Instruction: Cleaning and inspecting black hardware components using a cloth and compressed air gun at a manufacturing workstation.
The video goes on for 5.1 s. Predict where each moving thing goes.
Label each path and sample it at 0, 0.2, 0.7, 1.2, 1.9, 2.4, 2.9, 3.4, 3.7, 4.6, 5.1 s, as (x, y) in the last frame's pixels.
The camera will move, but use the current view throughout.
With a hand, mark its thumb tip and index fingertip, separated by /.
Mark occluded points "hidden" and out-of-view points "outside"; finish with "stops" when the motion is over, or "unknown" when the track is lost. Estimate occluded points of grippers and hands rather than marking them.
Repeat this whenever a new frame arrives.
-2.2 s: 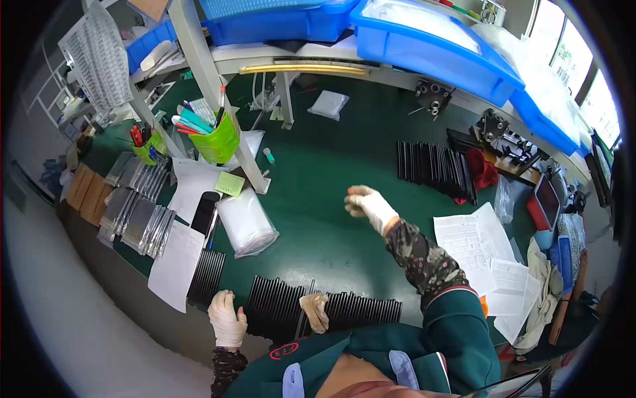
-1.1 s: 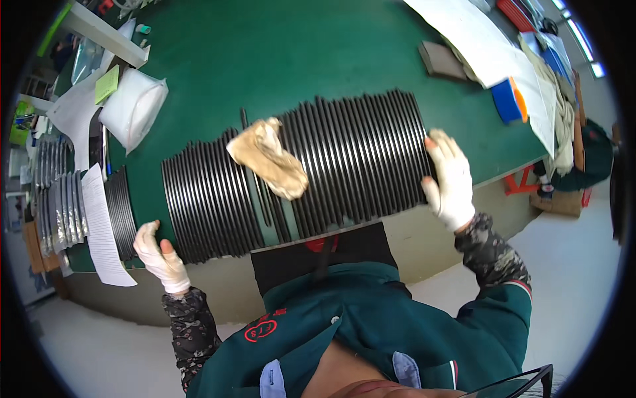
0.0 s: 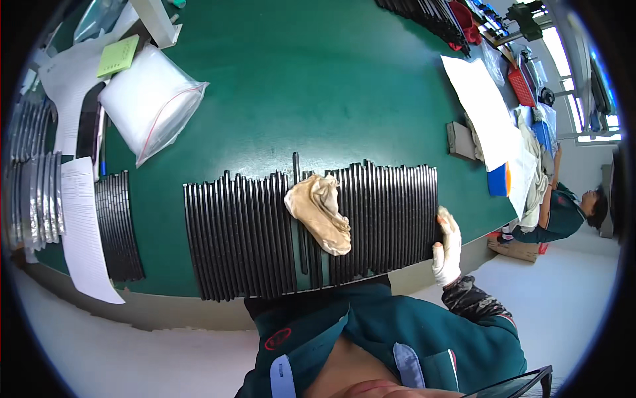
stained beige rag: (320, 212) (320, 212) (320, 212) (320, 212) (320, 212) (320, 212) (304, 190) (273, 141) (263, 243) (302, 122) (391, 115)
row of black rods: (313, 229) (313, 229) (313, 229) (313, 229) (313, 229) (313, 229) (313, 229) (294, 222) (285, 221) (299, 221) (320, 222)
left hand: (261, 311)/(251, 303) (250, 303)/(239, 295) (200, 267)/(192, 259) (214, 281)/(203, 275) (234, 268)/(229, 257) (230, 278)/(225, 268) (314, 296)/(317, 282) (313, 282)/(322, 251) (313, 287)/(322, 259) (305, 282)/(320, 257) (355, 285)/(380, 252)
right hand: (436, 243)/(441, 216) (435, 236)/(440, 210) (427, 217)/(435, 194) (429, 205)/(433, 187) (447, 204)/(438, 189) (454, 203)/(446, 187) (324, 200)/(318, 179) (293, 146)/(277, 127) (293, 254)/(273, 244) (308, 130)/(299, 112) (391, 125)/(391, 103)

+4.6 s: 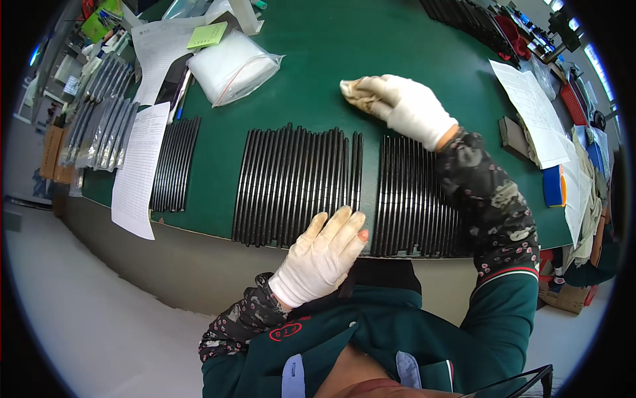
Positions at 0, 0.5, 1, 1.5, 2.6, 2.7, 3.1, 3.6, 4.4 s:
stained beige rag: (362, 97) (445, 112) (358, 214) (359, 144) (441, 106) (450, 129) (373, 199) (325, 268) (361, 221)
row of black rods: (350, 189) (369, 190) (359, 184) (355, 191) (369, 203) (369, 203) (361, 193) (361, 196) (354, 192)
left hand: (344, 263)/(364, 231) (395, 276)/(426, 236) (374, 285)/(401, 250) (378, 281)/(407, 247) (337, 213)/(377, 183) (328, 153)/(362, 125) (378, 170)/(404, 144) (380, 169)/(406, 144) (367, 157)/(400, 113)
right hand: (367, 106)/(360, 89) (445, 122)/(445, 102) (381, 215)/(373, 211) (371, 171)/(367, 161) (445, 121)/(445, 89) (454, 150)/(452, 117) (383, 222)/(383, 212) (353, 281)/(344, 269) (376, 249)/(365, 222)

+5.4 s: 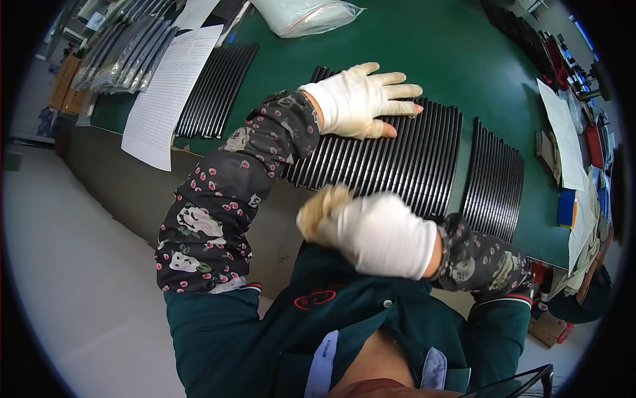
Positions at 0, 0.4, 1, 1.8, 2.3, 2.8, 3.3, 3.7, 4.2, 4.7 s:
stained beige rag: (321, 211) (326, 203) (305, 163) (311, 195) (322, 131) (276, 209) (290, 146) (291, 138) (411, 89) (400, 115)
row of black rods: (402, 156) (402, 157) (394, 146) (392, 145) (392, 143) stops
black rod: hidden hidden hidden hidden hidden hidden (297, 223) (296, 218) (316, 133) hidden
left hand: (389, 133)/(419, 108) (389, 135)/(418, 106) (349, 129)/(382, 97) (347, 132)/(379, 96) (345, 119)/(375, 91) (350, 126)/(378, 94) (332, 100)/(359, 62) (299, 278)/(278, 234) (308, 192)/(291, 182) (308, 136)/(343, 101)
right hand: (335, 231)/(333, 225) (351, 240)/(338, 226) (319, 193)/(317, 184) (333, 231)/(328, 215) (336, 158)/(330, 146) (302, 228)/(296, 221) (307, 170)/(298, 157) (304, 167)/(296, 149) (411, 94)/(401, 68) (404, 138)/(399, 105)

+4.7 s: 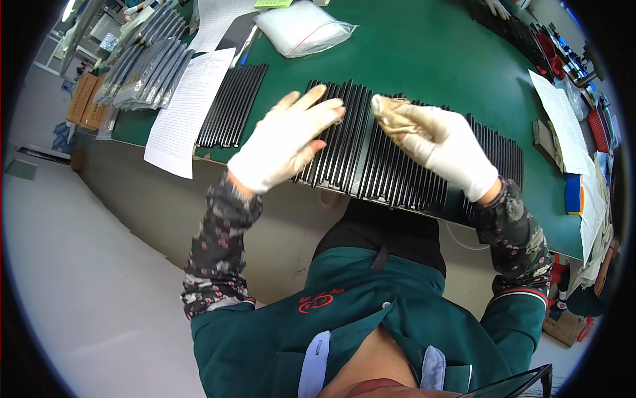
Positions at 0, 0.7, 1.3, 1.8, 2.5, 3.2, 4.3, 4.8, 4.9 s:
stained beige rag: (396, 118) (332, 148) (443, 135) (439, 126) (395, 124) (392, 93) (407, 130) (395, 143) (439, 91)
row of black rods: (393, 151) (393, 150) (400, 154) (399, 151) (397, 155) (400, 156) (397, 160) (401, 163) (403, 159)
left hand: (316, 144)/(344, 110) (348, 135)/(375, 113) (386, 166)/(402, 113) (366, 259)/(412, 217) (393, 229)/(415, 207) (388, 228)/(414, 210) (397, 242)/(428, 213) (397, 240)/(430, 214) (397, 237)/(430, 209)
right hand: (400, 138)/(394, 110) (347, 173)/(344, 161) (442, 147)/(440, 128) (440, 142)/(436, 120) (405, 145)/(403, 131) (396, 107)/(392, 91) (414, 148)/(408, 140) (412, 157)/(411, 146) (441, 110)/(442, 95)

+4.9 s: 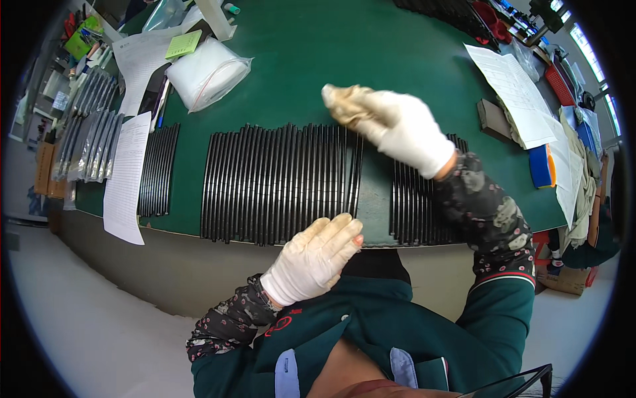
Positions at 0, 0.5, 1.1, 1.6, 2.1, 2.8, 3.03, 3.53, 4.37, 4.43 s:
stained beige rag: (346, 104) (456, 127) (369, 120) (378, 84) (425, 72) (479, 144) (478, 142) (476, 139) (453, 135) (466, 136)
row of black rods: (326, 185) (338, 184) (336, 187) (337, 181) (337, 181) (337, 181) (337, 181) (337, 181) (337, 181) (342, 186)
black rod: hidden hidden hidden (397, 46) (397, 46) (401, 41) (396, 64) (444, 180) hidden hidden
left hand: (337, 263)/(361, 233) (403, 271)/(428, 224) (374, 284)/(408, 240) (377, 287)/(412, 228) (357, 270)/(384, 212) (391, 60)/(385, 54) (377, 78)/(372, 65) (407, 209)/(411, 192) (424, 196)/(439, 144) (433, 189)/(448, 144)
right hand: (352, 125)/(351, 108) (458, 133)/(456, 112) (376, 136)/(370, 124) (379, 89)/(381, 77) (427, 79)/(429, 67) (475, 155)/(480, 138) (476, 152)/(481, 135) (475, 147)/(480, 131) (455, 146)/(461, 130) (465, 147)/(473, 128)

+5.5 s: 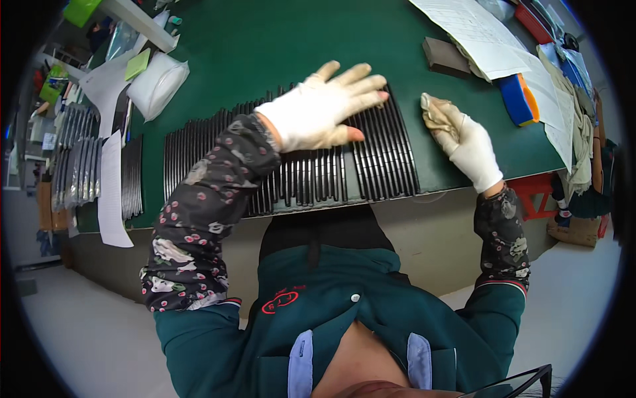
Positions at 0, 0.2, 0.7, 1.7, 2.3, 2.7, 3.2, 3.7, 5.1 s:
stained beige rag: (437, 114) (409, 111) (416, 75) (392, 37) stops
cream wiping cloth: hidden hidden hidden (440, 56) (326, 164) (303, 204) (301, 202) (285, 140) (235, 210)
row of black rods: (293, 159) (285, 160) (289, 151) (289, 149) (277, 164) (275, 163) (271, 163) (252, 162) (249, 159)
left hand: (364, 142)/(380, 93) (299, 154)/(312, 105) (304, 148)/(323, 108) (306, 139)/(327, 100) (311, 133)/(329, 96) (313, 132)/(330, 94) (315, 132)/(330, 95) (277, 114)/(292, 70) (280, 123)/(289, 90)
right hand: (438, 132)/(438, 111) (412, 131)/(412, 109) (412, 89)/(417, 72) (461, 104)/(464, 96) (344, 226)/(316, 169) (338, 246)/(292, 201) (332, 240)/(291, 197) (317, 173)/(279, 147) (278, 248)/(223, 214)

